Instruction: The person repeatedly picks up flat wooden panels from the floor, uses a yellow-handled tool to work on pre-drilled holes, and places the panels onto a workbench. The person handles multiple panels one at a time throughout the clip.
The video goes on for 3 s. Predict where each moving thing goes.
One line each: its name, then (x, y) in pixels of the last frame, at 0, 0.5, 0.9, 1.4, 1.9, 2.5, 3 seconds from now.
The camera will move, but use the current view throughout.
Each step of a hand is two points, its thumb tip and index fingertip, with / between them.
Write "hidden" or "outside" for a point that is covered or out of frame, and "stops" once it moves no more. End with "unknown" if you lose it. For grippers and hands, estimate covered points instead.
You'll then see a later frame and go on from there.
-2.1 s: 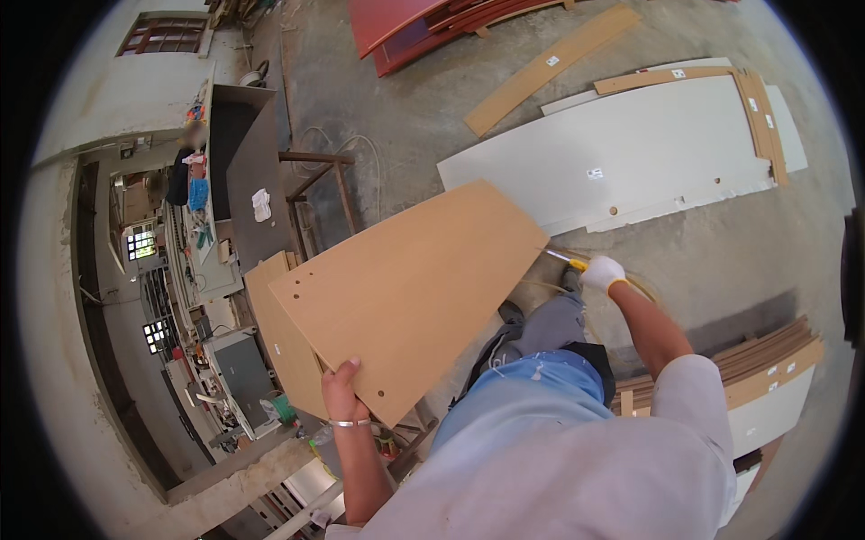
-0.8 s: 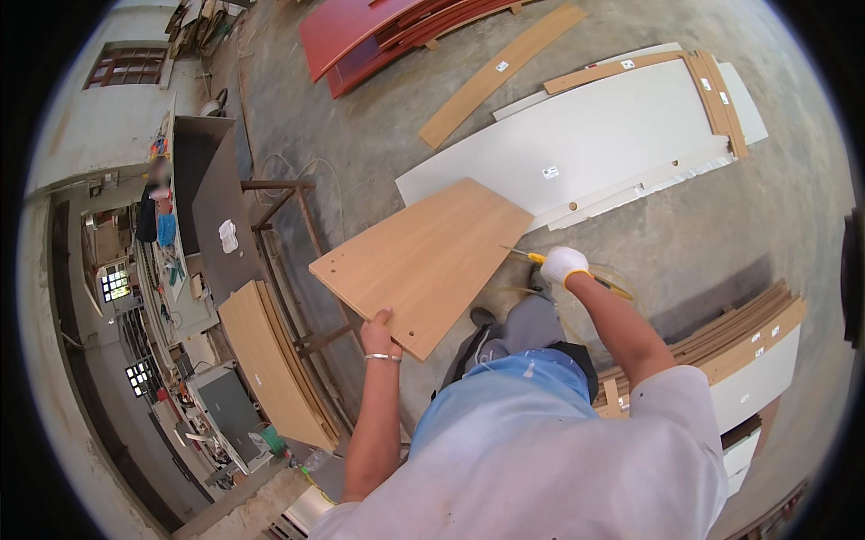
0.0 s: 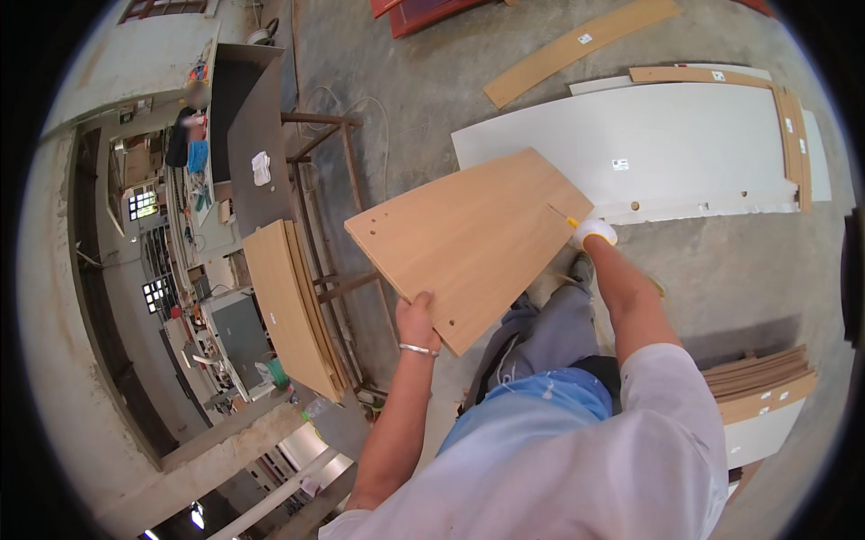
wide light wooden panel with drilled holes: (466, 243) (465, 246) (467, 251) (465, 252) (482, 218) (553, 160) (558, 157)
yellow-handled air blow gun with hose: (573, 224) (570, 246) (539, 343) (485, 306) (628, 334) (594, 250) (600, 253)
left hand: (429, 290)/(424, 279) (424, 295)/(418, 286) (416, 303)/(413, 300) (400, 288)/(409, 276) (474, 224)/(470, 208) (569, 98)/(564, 107) (562, 94)/(552, 104)
right hand: (584, 236)/(587, 233) (574, 257)/(581, 261) (552, 349)/(560, 346) (502, 311)/(513, 307) (612, 342)/(613, 339) (591, 266)/(600, 267) (590, 260)/(597, 263)

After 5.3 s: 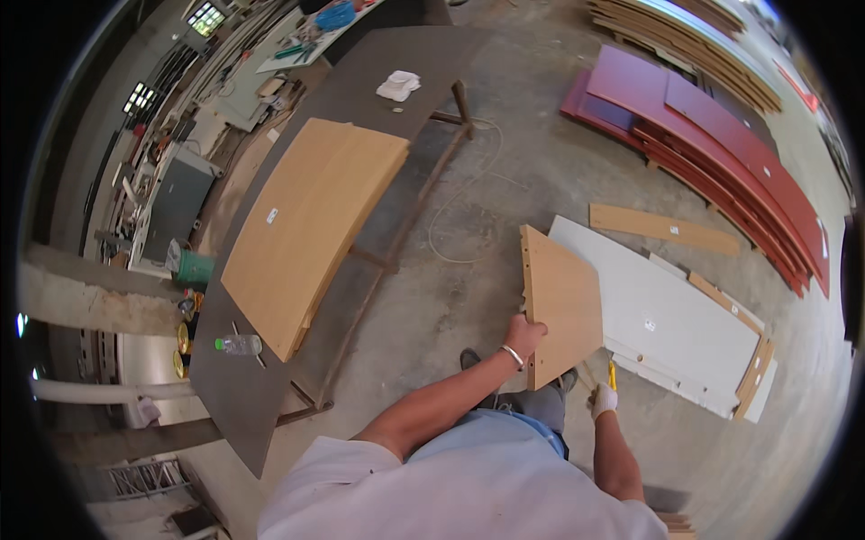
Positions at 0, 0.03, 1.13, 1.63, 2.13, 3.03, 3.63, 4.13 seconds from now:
wide light wooden panel with drilled holes: (562, 304) (559, 300) (289, 255) (295, 246) (314, 258) (295, 259) (316, 256) (301, 239)
left hand: (542, 329)/(543, 322) (532, 329)/(533, 321) (230, 410)/(237, 397) (216, 379)/(224, 377) (217, 331)/(225, 338) (202, 358)/(212, 350) (269, 365)/(271, 360) (275, 348)/(266, 340)
right hand: (608, 379)/(606, 380) (598, 377)/(593, 381) (349, 178)/(347, 173) (344, 170)/(339, 174) (379, 174)/(375, 176) (342, 169)/(338, 173) (376, 213)/(374, 210) (320, 214)/(322, 219)

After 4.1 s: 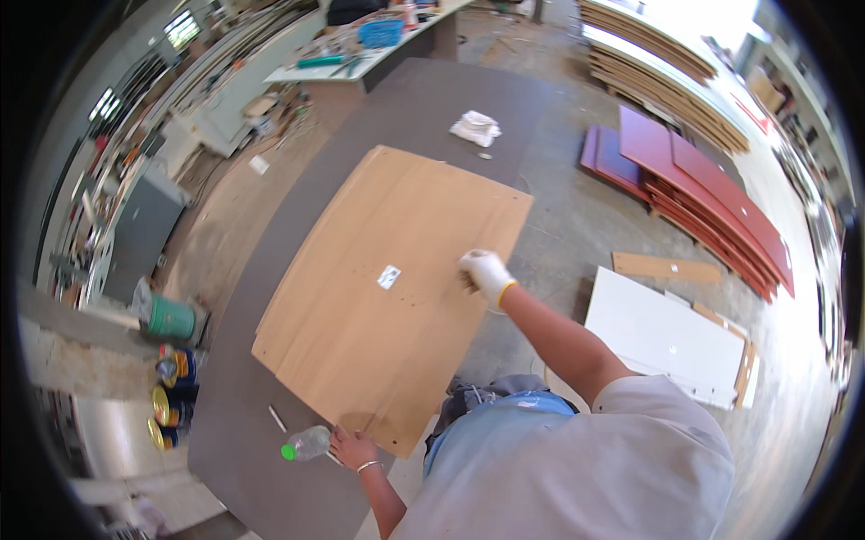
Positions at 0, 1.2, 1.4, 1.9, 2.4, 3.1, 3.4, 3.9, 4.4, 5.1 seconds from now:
wide light wooden panel with drilled holes: (392, 290) (395, 276) (395, 276) (395, 269) (383, 278) (387, 267) (383, 246) (410, 198) hidden hidden
left hand: (358, 430)/(340, 421) (536, 303)/(537, 287) (537, 266)/(539, 245) (473, 232)/(456, 202) (444, 204)/(421, 192) (445, 201)/(432, 191) (438, 203)/(429, 193) (429, 186)/(420, 187) (591, 199)/(588, 187) (618, 269)/(622, 249)
right hand: (460, 265)/(460, 271) (569, 454)/(565, 451) (605, 412)/(601, 407) (628, 359)/(623, 356) (661, 298)/(657, 295) (628, 317)/(623, 317) (624, 338)/(619, 338) (610, 351)/(607, 349) (619, 305)/(617, 309) (599, 218)/(600, 225)

